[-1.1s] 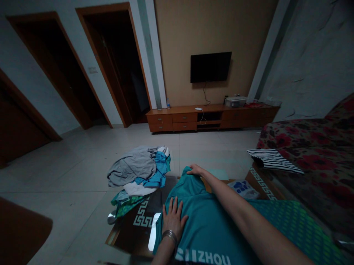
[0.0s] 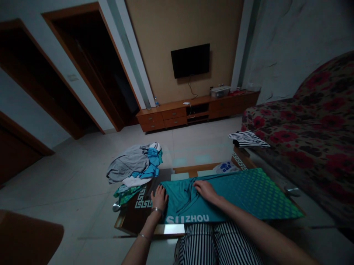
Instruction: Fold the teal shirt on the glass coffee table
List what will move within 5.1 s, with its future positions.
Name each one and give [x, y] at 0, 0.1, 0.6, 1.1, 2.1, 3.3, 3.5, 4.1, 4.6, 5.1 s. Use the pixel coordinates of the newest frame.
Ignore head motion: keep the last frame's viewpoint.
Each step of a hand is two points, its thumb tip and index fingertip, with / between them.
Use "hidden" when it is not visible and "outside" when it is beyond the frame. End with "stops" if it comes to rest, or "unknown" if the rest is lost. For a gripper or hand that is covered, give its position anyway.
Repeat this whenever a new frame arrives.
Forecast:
teal shirt: [224, 197] [224, 197] [224, 197] [223, 197] [222, 198] [221, 198] [221, 198] [222, 197] [216, 198] [211, 195]
left hand: [165, 195]/[165, 189] [163, 194]/[164, 188] [170, 199]/[174, 193] [193, 201]/[195, 193] [200, 208]/[202, 196] [188, 183]/[190, 184] [191, 184]/[193, 186] [192, 191]/[194, 184] [175, 189]/[170, 182] [203, 182]/[200, 175]
right hand: [196, 188]/[193, 188] [197, 183]/[192, 182] [197, 188]/[195, 191] [197, 182]/[194, 179] [195, 175]/[193, 174] [196, 178]/[194, 177] [196, 178]/[194, 177] [197, 175]/[195, 175] [215, 184]/[209, 181] [205, 179]/[203, 172]

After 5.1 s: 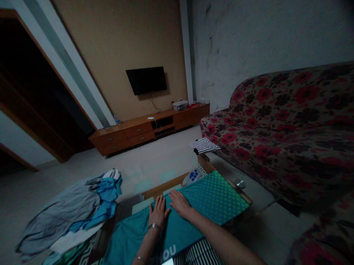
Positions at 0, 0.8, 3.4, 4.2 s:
teal shirt: [178, 221] [184, 209] [134, 252] [147, 242]
left hand: [168, 208]/[166, 199] [168, 208]/[165, 197] [165, 251]/[167, 242] outside
right hand: [170, 203]/[168, 194] [217, 170]/[216, 166] [145, 239]/[146, 232] [171, 205]/[174, 203]

